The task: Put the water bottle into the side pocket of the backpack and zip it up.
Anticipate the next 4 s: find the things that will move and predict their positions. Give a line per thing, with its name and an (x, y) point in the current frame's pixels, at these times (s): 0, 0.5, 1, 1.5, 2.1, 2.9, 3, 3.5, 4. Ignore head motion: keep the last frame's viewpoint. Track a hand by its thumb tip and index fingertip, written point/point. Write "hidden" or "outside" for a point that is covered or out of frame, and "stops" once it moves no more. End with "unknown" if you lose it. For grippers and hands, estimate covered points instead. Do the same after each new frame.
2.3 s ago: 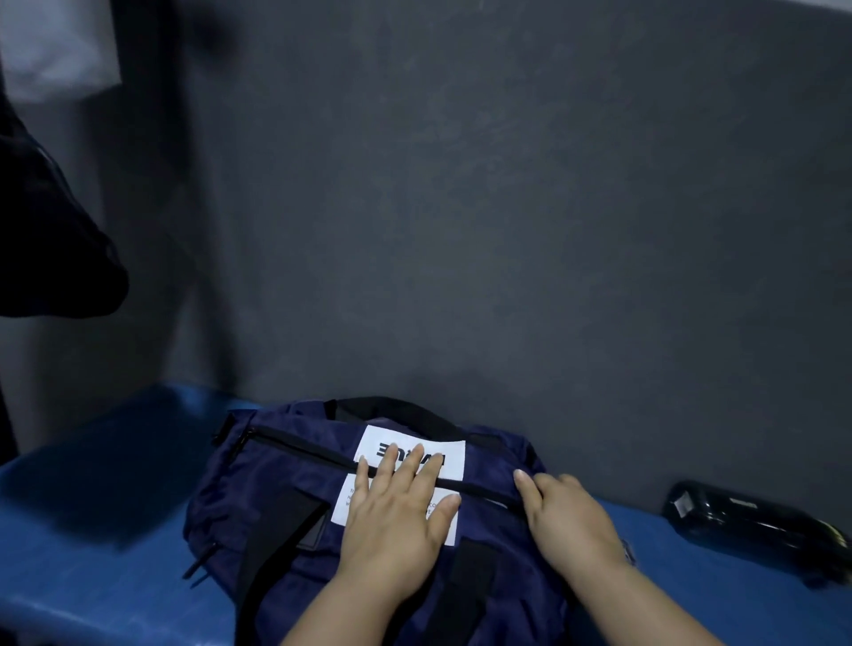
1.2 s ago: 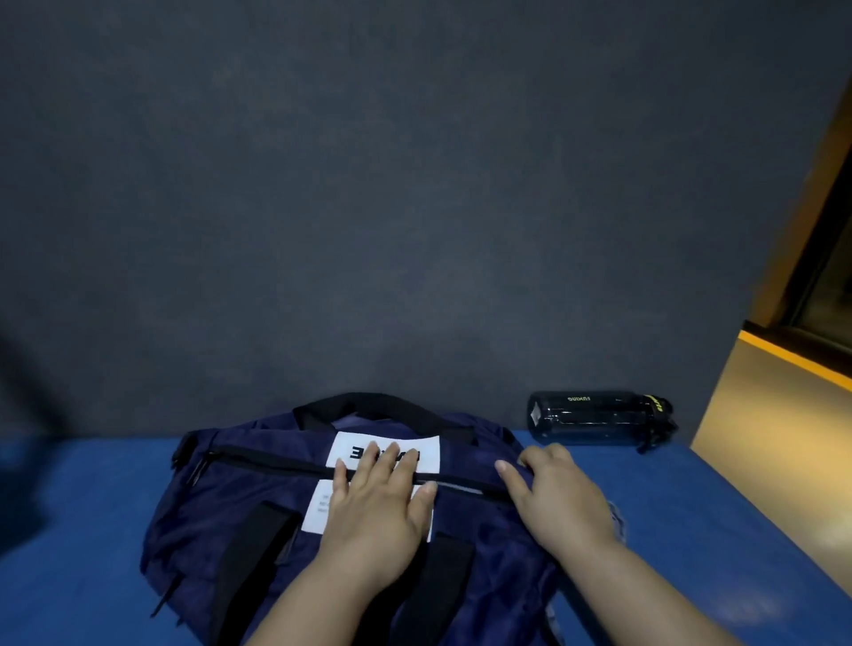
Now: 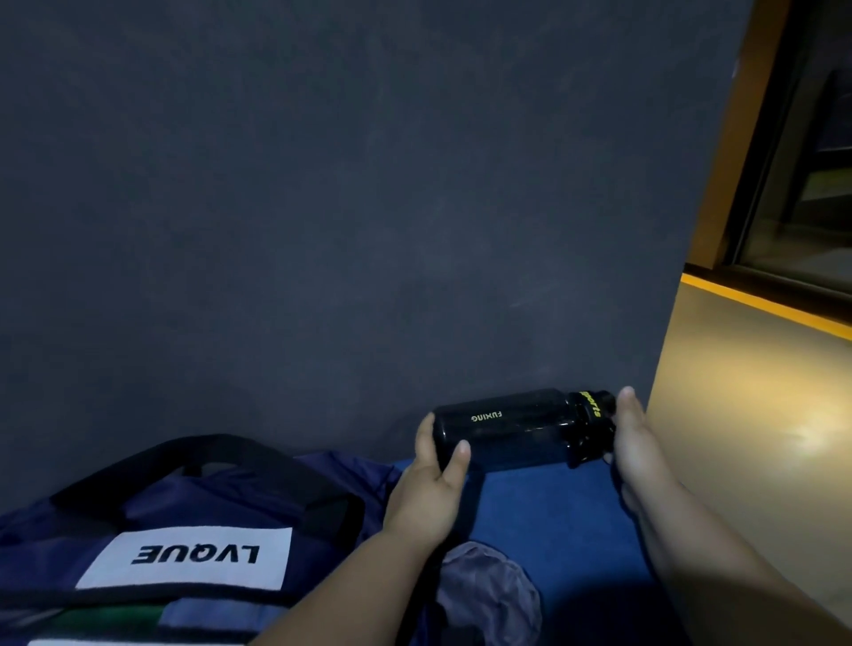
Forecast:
navy duffel bag: (200, 586) (200, 586) outside outside outside outside outside outside outside
dark translucent water bottle: (526, 430) (557, 497) (573, 590) outside (462, 621) hidden hidden hidden hidden
left hand: (463, 439)/(430, 408) (463, 457)/(436, 461) outside/(387, 582) (268, 557)/(294, 579) (314, 602)/(332, 590) (325, 583)/(333, 515) (346, 602)/(353, 524) outside/(382, 551) outside/(382, 588)
right hand: (629, 379)/(618, 391) (633, 471)/(631, 496) outside outside outside/(511, 609) (427, 625)/(413, 606) (484, 571)/(490, 536) (474, 568)/(410, 573) (380, 595)/(399, 579)

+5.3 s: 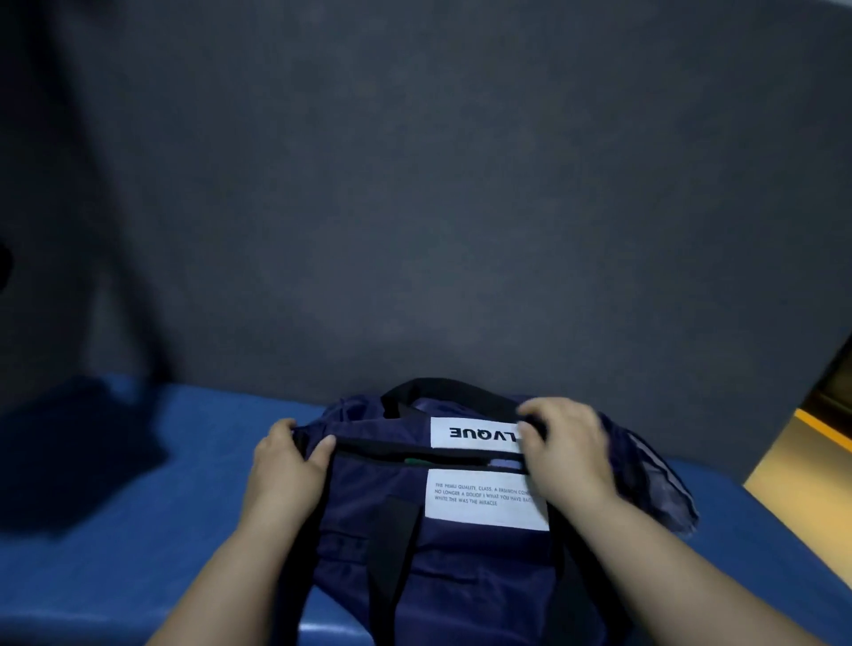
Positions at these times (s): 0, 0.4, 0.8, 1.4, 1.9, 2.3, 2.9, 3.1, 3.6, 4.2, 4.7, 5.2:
navy duffel bag: (473, 506) (466, 504) (471, 500) (474, 509) (466, 505) (462, 516) (465, 512) (459, 518) (463, 516) (460, 513) (474, 500) (491, 506)
left hand: (329, 436)/(293, 420) (326, 437)/(328, 443) (318, 395)/(355, 427) (328, 414)/(349, 422) (301, 411)/(306, 427) (403, 440)/(406, 413) (412, 435)/(410, 433) (482, 463)/(468, 412) (506, 452)/(501, 438) (510, 464)/(503, 456) (621, 457)/(604, 434) (647, 511)/(620, 473)
right hand: (521, 425)/(515, 410) (349, 452)/(349, 452) (301, 450)/(343, 445) (343, 413)/(357, 443) (434, 416)/(449, 443) (447, 430)/(466, 455) (529, 431)/(539, 456) (526, 436)/(540, 463) (571, 441)/(578, 464) (633, 463)/(640, 482) (624, 498)/(646, 514) (634, 552)/(663, 535)

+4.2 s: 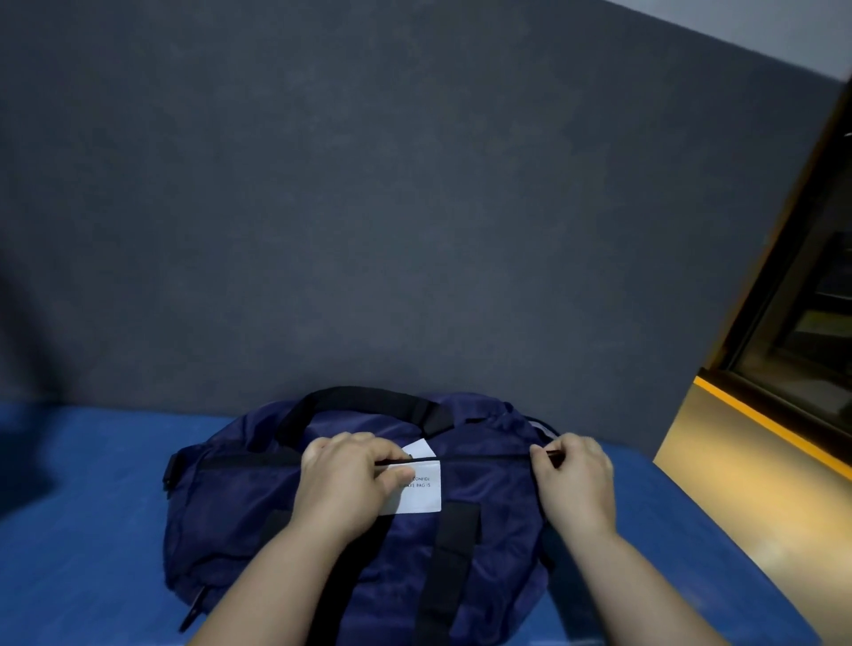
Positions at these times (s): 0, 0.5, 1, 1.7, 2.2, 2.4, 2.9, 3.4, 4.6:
navy duffel bag: (366, 509) (371, 496) (385, 499) (358, 481) (364, 484) (365, 485) (367, 488) (383, 495) (424, 486)
left hand: (415, 456)/(410, 449) (513, 439)/(503, 419) (538, 488)/(525, 456) (522, 454)/(506, 439) (511, 454)/(509, 428) (513, 453)/(512, 431) (515, 451)/(513, 432) (504, 459)/(528, 434) (540, 455)/(549, 455)
right hand: (535, 445)/(541, 462) (528, 479)/(545, 491) (533, 527)/(557, 509) (518, 427)/(513, 439) (525, 428)/(530, 438) (524, 439)/(525, 437) (538, 475)/(536, 466) (574, 524)/(576, 514) (590, 506)/(593, 492)

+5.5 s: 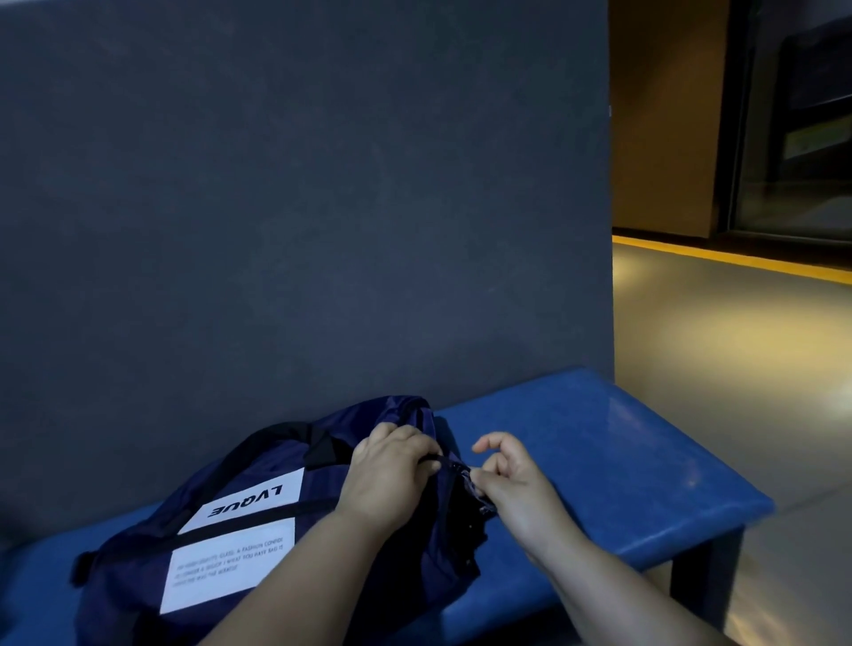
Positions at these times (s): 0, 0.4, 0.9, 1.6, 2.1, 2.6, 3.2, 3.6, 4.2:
navy duffel bag: (280, 526) (279, 531) (275, 540) (275, 532) (278, 539) (270, 531) (269, 535) (261, 527) (265, 541)
left hand: (440, 448)/(444, 440) (433, 436)/(441, 431) (433, 461)/(458, 451) (418, 462)/(461, 452) (450, 496)/(458, 471) (419, 462)/(422, 455) (446, 496)/(444, 484) (407, 471)/(408, 468) (432, 494)/(440, 473)
right hand: (475, 476)/(471, 456) (467, 470)/(465, 462) (446, 486)/(471, 510) (447, 497)/(469, 510) (452, 503)/(474, 513) (450, 499)/(475, 509) (456, 509)/(477, 513) (448, 505)/(471, 511) (460, 496)/(481, 510)

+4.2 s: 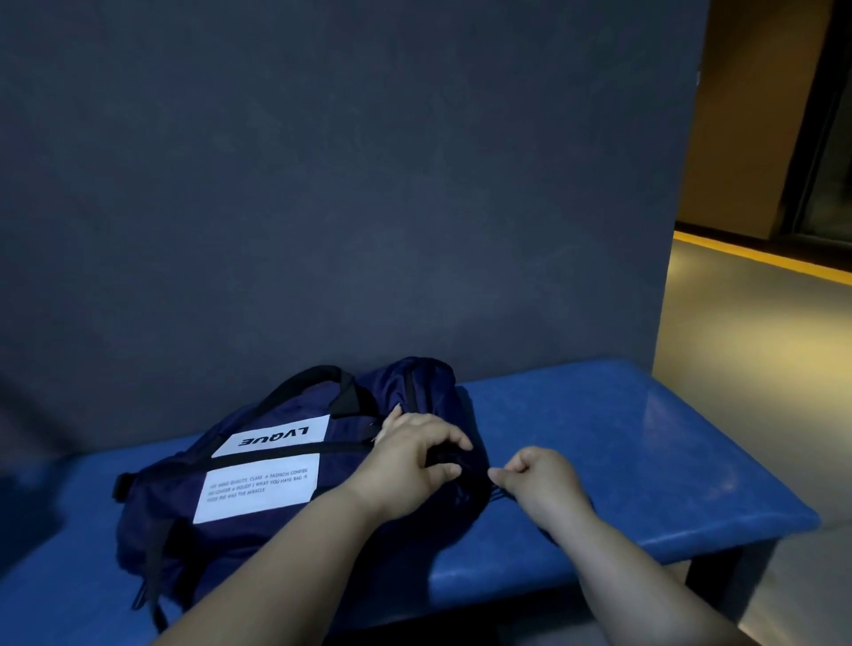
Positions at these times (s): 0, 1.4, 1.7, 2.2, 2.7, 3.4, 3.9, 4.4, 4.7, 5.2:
navy duffel bag: (296, 482) (279, 493) (288, 481) (304, 476) (281, 483) (242, 501) (290, 490) (294, 494) (279, 497) (279, 498)
left hand: (460, 461)/(472, 441) (354, 448)/(358, 416) (259, 428)/(273, 437) (232, 435)/(206, 429) (221, 423)/(202, 404) (175, 420)/(206, 450) (308, 413)/(303, 383) (348, 453)/(352, 427) (358, 430)/(341, 454) (373, 440)/(383, 411)
right hand: (486, 468)/(506, 483) (352, 392)/(351, 389) (386, 388)/(417, 398) (330, 378)/(360, 392) (304, 390)/(300, 376) (274, 459)/(328, 496) (361, 353)/(371, 362) (414, 386)/(439, 392) (424, 391)/(424, 399) (434, 395)/(426, 413)

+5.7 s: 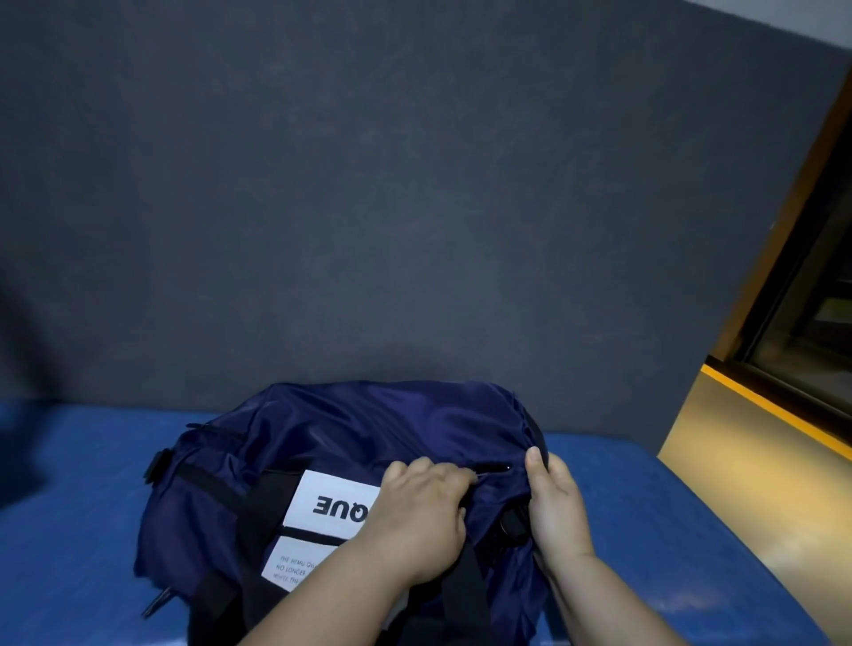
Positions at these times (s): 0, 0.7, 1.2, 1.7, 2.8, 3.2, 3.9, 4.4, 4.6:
left hand: (461, 491)/(479, 449) (476, 520)/(488, 436) (461, 510)/(490, 411) (490, 484)/(491, 451) (480, 436)/(470, 463) (471, 434)/(462, 459) (409, 408)/(396, 433) (398, 408)/(389, 431) (361, 393)/(342, 423)
right hand: (531, 446)/(514, 453) (493, 453)/(504, 446) (494, 422)/(499, 418) (497, 432)/(486, 442) (487, 434)/(479, 442) (497, 430)/(486, 440) (505, 418)/(501, 433) (426, 430)/(427, 425) (443, 428)/(439, 430)

